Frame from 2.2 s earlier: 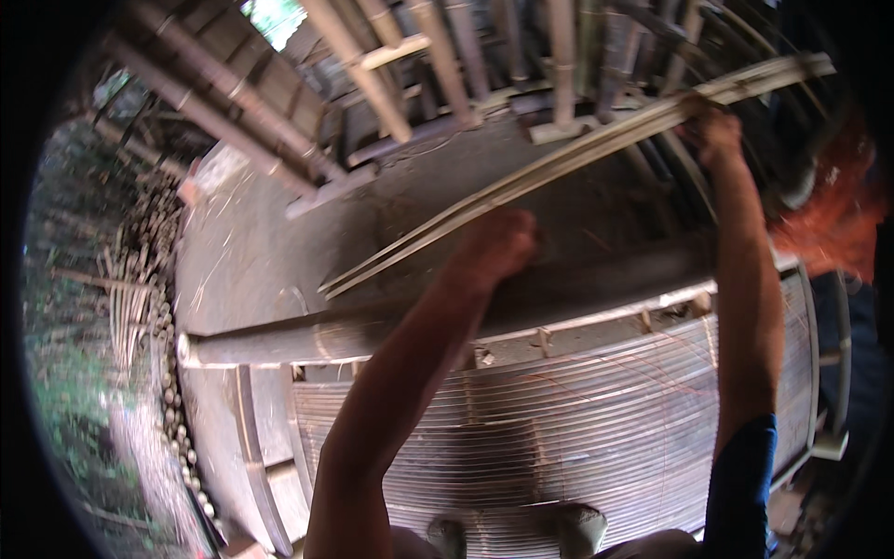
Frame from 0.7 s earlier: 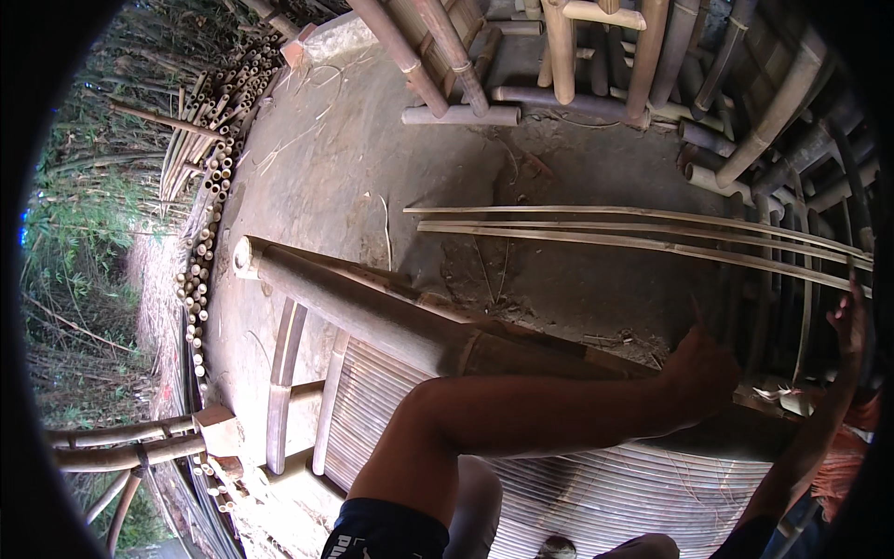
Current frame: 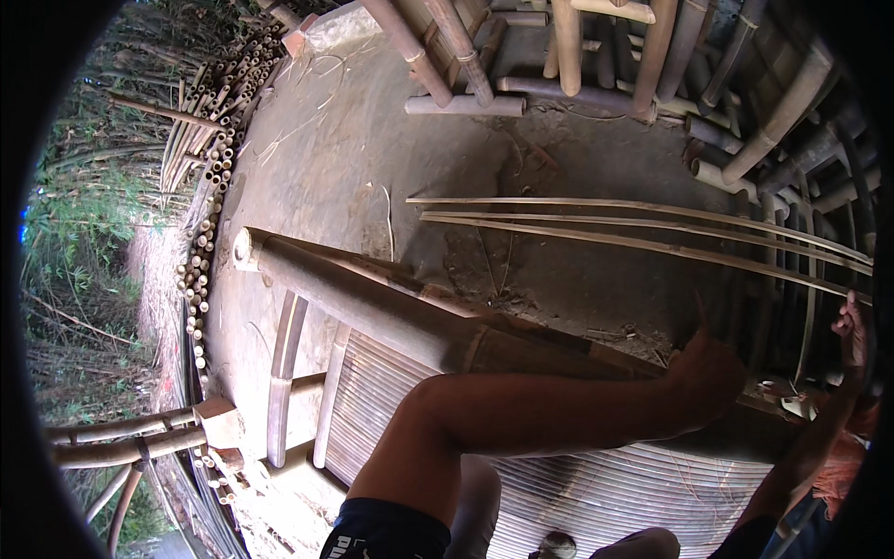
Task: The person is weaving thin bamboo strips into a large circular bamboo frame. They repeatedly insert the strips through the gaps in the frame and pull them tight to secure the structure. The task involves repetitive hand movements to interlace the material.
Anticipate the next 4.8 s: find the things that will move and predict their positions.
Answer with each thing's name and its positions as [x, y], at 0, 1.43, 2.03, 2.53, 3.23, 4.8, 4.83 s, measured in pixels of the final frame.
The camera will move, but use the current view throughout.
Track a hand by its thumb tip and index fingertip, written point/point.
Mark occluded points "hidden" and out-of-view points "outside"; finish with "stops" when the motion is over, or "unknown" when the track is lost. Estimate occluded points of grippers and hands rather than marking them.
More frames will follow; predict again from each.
long thin bamboo strip: [691, 253] [655, 203] [629, 21] [501, 437] [557, 419] [578, 372] [575, 370]
left hand: [722, 397]/[715, 389] [789, 288]/[784, 239] [162, 200]/[171, 161] [263, 439]/[248, 413] [506, 440]/[503, 432] [537, 411]/[534, 373] [540, 408]/[535, 368]

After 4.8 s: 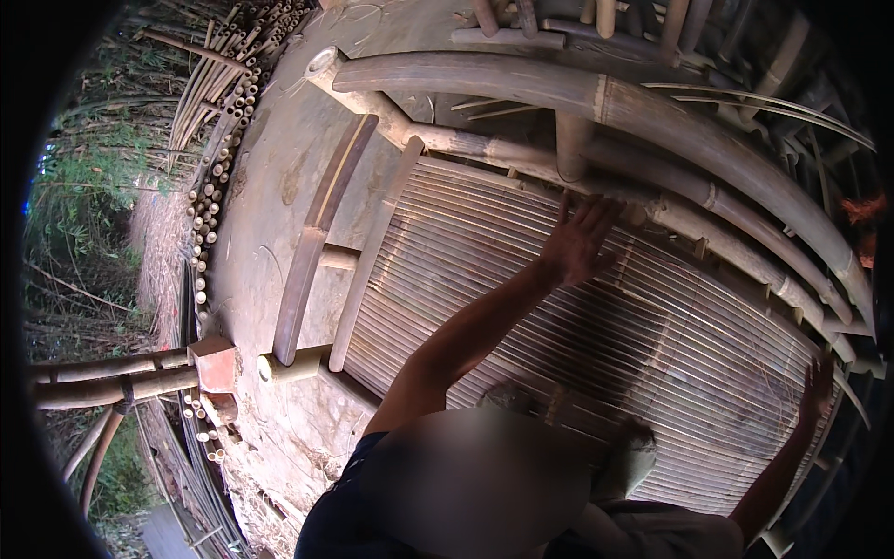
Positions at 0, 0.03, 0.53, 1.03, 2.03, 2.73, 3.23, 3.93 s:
long thin bamboo strip: [643, 238] [640, 236] [646, 231] [715, 256] [743, 282] [723, 266] [712, 259] [687, 251]
left hand: [620, 254]/[616, 206] [621, 252]/[616, 202] [614, 249]/[605, 206] [613, 235]/[607, 207] [613, 218]/[588, 203] [608, 257]/[614, 225] [686, 252]/[676, 233] [685, 256]/[670, 248]
right hand: [818, 370]/[826, 354] [817, 362]/[821, 345] [703, 312]/[716, 292] [766, 333]/[789, 318] [783, 344]/[807, 328] [739, 323]/[757, 306] [723, 312]/[739, 297] [700, 279]/[703, 258]

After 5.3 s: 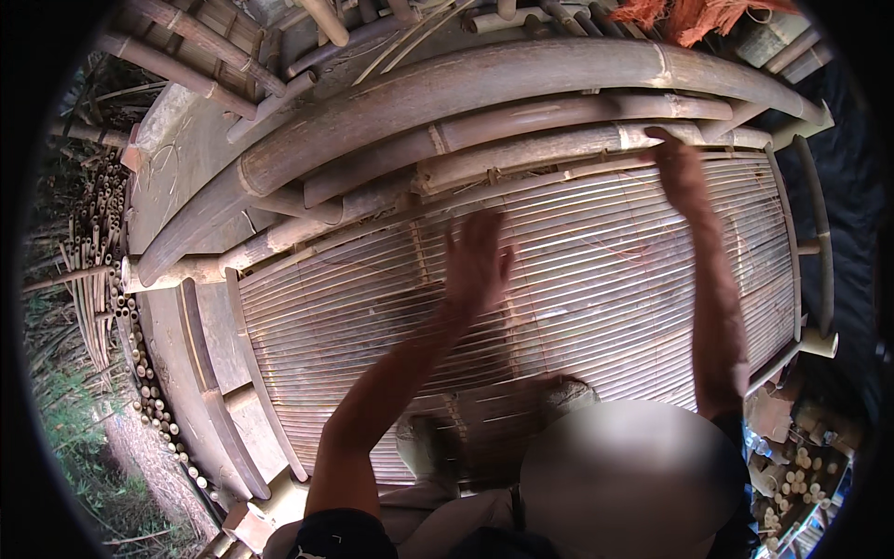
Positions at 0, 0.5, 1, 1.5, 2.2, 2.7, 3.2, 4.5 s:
thin orange twine strand: [508, 252] [489, 195] [479, 179] [491, 181] [486, 193] [477, 187] [487, 190] [481, 223]
left hand: [516, 250]/[508, 220] [486, 190]/[483, 192] [487, 180]/[485, 176] [485, 170]/[489, 169] [476, 179]/[480, 175] [482, 183]/[484, 179] [480, 190]/[481, 192] [485, 187]/[484, 188]
right hand: [650, 150]/[657, 140] [494, 174]/[503, 179] [484, 173]/[491, 200] [489, 211]/[502, 215] [490, 217]/[499, 215] [505, 199]/[510, 193] [549, 181]/[550, 184] [479, 171]/[489, 194]

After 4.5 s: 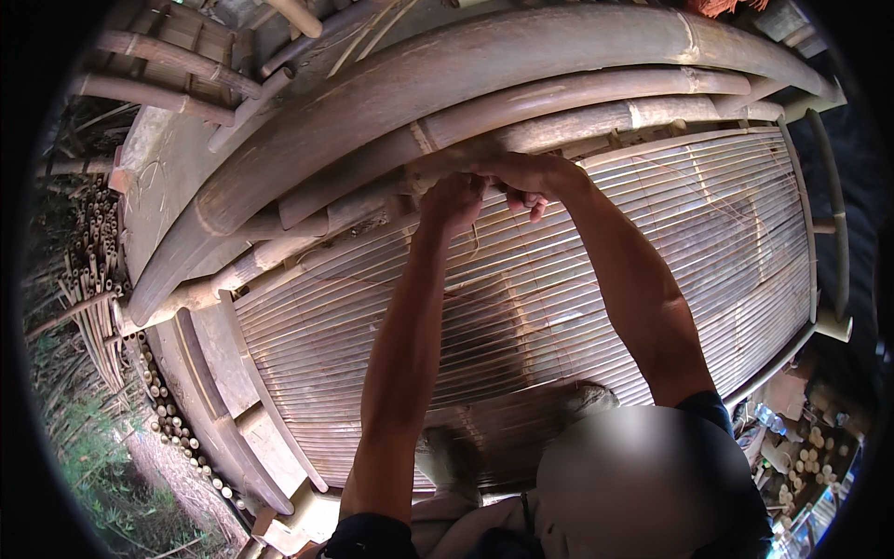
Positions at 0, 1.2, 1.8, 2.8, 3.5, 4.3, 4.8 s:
thin orange twine strand: [478, 221] [526, 272] [476, 222] [495, 218] [533, 276] hidden hidden
left hand: [478, 177]/[478, 177] [527, 295]/[518, 252] [449, 179]/[443, 173] [488, 181]/[473, 184] [471, 457]/[494, 437] [294, 284]/[289, 268] [284, 278]/[280, 272]
right hand: [469, 164]/[483, 187] [661, 390]/[675, 399] [664, 390]/[645, 393] [685, 294]/[689, 287] [814, 241]/[818, 216] [309, 297]/[309, 283] [352, 322]/[376, 320]

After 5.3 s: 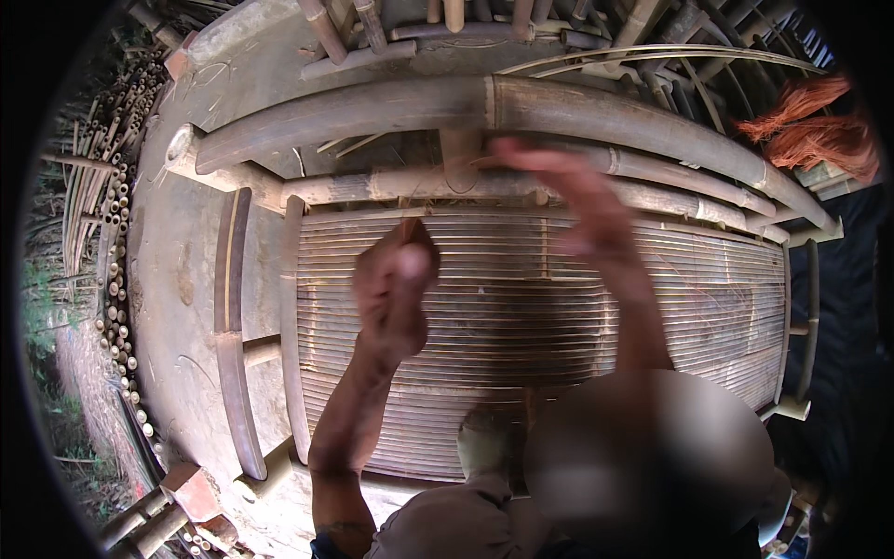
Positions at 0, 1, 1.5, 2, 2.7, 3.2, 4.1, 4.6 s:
thin orange twine strand: [416, 224] [398, 222] [397, 224] [388, 219] [397, 241] [429, 250] hidden hidden
left hand: [403, 259]/[418, 287] [396, 211]/[399, 209] [401, 203]/[391, 198] [383, 208]/[379, 198] [395, 217]/[396, 208] [398, 212]/[399, 208] [429, 286]/[422, 263] [666, 220]/[647, 211]
right hand: [537, 263]/[513, 171] [403, 212]/[404, 213] [396, 219]/[400, 224] [423, 230]/[426, 202] [500, 191]/[501, 175] [480, 279]/[504, 279] [710, 263]/[706, 255] [688, 272]/[686, 279]

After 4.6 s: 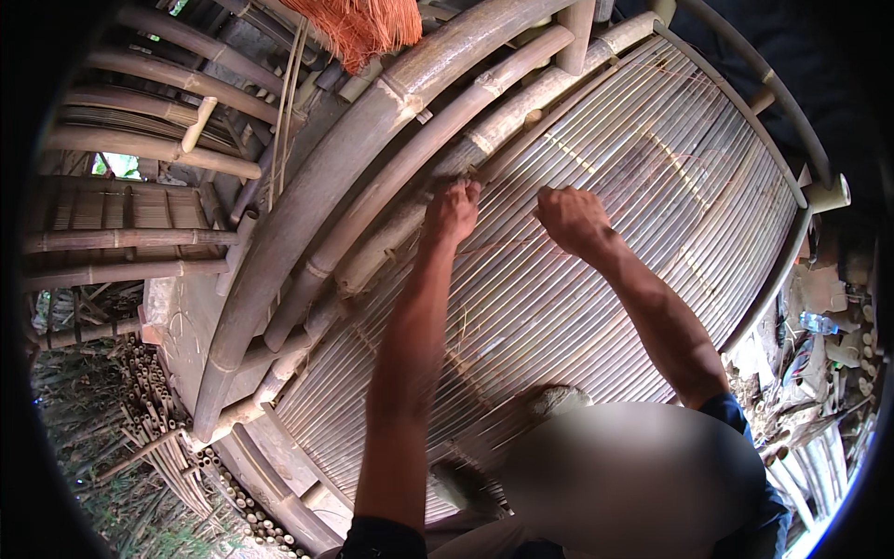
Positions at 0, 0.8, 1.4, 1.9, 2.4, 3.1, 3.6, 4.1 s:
thin orange twine strand: [510, 238] [557, 230] [562, 239] [520, 246] [528, 240] [494, 192] [512, 239] [525, 234]
left hand: [476, 185]/[463, 187] [486, 184]/[479, 191] [492, 179]/[483, 191] [484, 194]/[477, 192] [484, 174]/[477, 184] [482, 185]/[479, 184] [432, 193]/[420, 194] [490, 182]/[488, 191]
right hand: [543, 210]/[553, 215] [605, 213]/[619, 222] [592, 97]/[591, 94] [485, 174]/[493, 182] [513, 162]/[518, 166] [494, 162]/[480, 166] [540, 128]/[540, 135] [503, 158]/[505, 154]

